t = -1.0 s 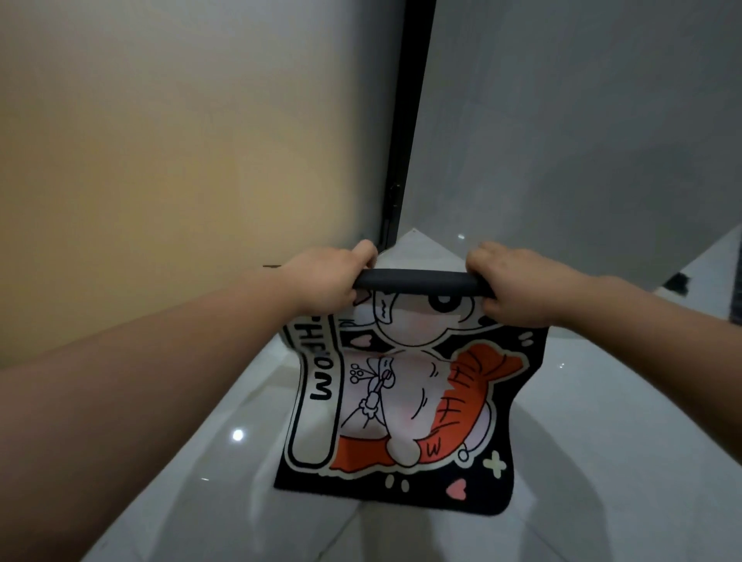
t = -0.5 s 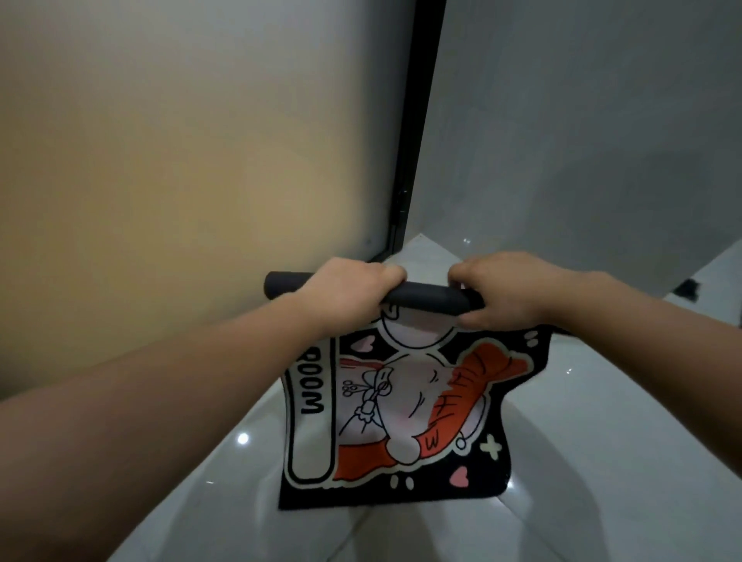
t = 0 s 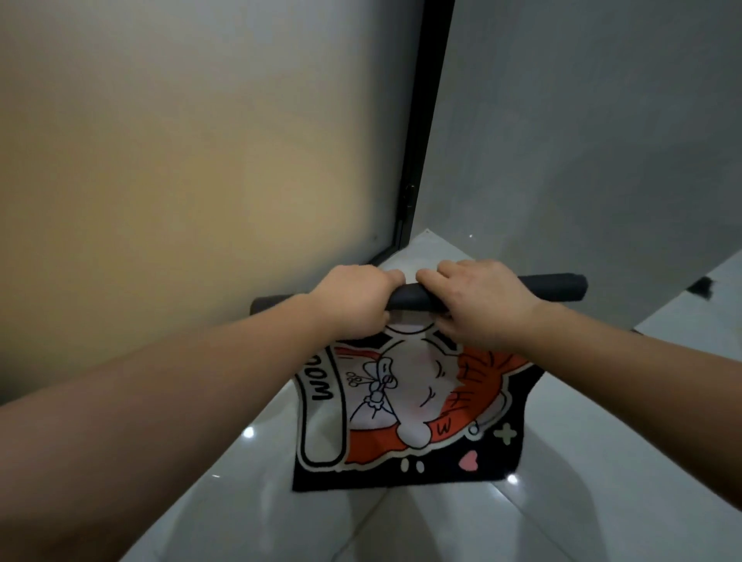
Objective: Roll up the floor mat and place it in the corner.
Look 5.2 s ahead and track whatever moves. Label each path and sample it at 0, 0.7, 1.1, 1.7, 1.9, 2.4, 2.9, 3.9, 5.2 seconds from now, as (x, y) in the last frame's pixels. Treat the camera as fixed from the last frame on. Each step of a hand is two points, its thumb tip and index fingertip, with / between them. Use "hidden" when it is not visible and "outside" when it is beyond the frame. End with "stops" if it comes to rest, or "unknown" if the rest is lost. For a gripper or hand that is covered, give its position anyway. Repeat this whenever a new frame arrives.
black cartoon-print floor mat: (412, 365) (383, 356) (404, 339) (412, 328) (414, 329) (412, 323) (405, 322) (405, 306) (385, 306)
left hand: (389, 303)/(396, 290) (399, 303)/(389, 283) (388, 311)/(384, 299) (402, 305)/(401, 285) (398, 317)/(401, 293) (404, 308)/(406, 290) (390, 314)/(396, 294) (397, 322)/(389, 299) (373, 307)/(379, 286)
right hand: (436, 308)/(430, 286) (420, 302)/(418, 292) (430, 306)/(421, 286) (431, 333)/(427, 311) (430, 307)/(429, 297) (431, 341)/(425, 318) (426, 331)/(423, 307) (435, 325)/(427, 291) (431, 334)/(427, 312)

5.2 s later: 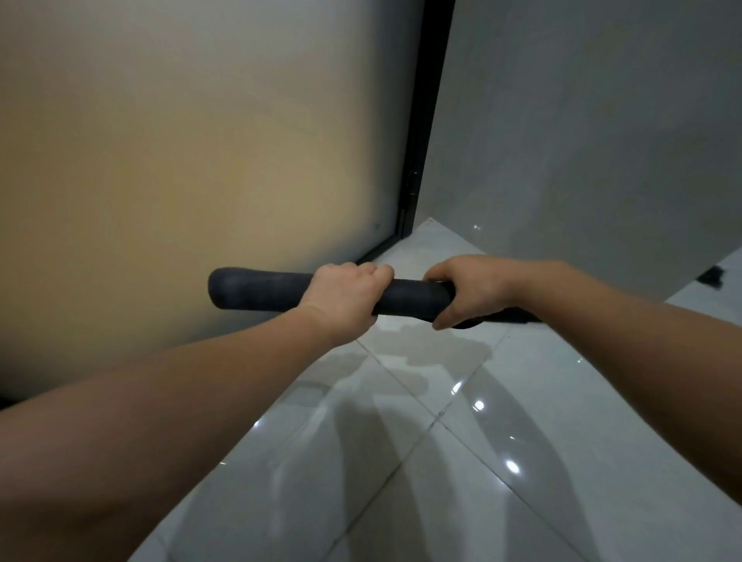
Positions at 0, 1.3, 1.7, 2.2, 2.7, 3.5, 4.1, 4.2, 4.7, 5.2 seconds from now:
black cartoon-print floor mat: (388, 297) (418, 288) (414, 296) (321, 371) (117, 459) outside outside outside outside outside
left hand: (376, 298)/(382, 276) (439, 326)/(417, 286) (446, 316)/(420, 281) (352, 377)/(341, 349) (140, 484)/(138, 439) outside outside outside outside outside
right hand: (434, 325)/(431, 302) (386, 157)/(405, 188) (358, 189)/(363, 201) (393, 337)/(374, 314) (182, 425)/(172, 417) outside outside outside outside outside

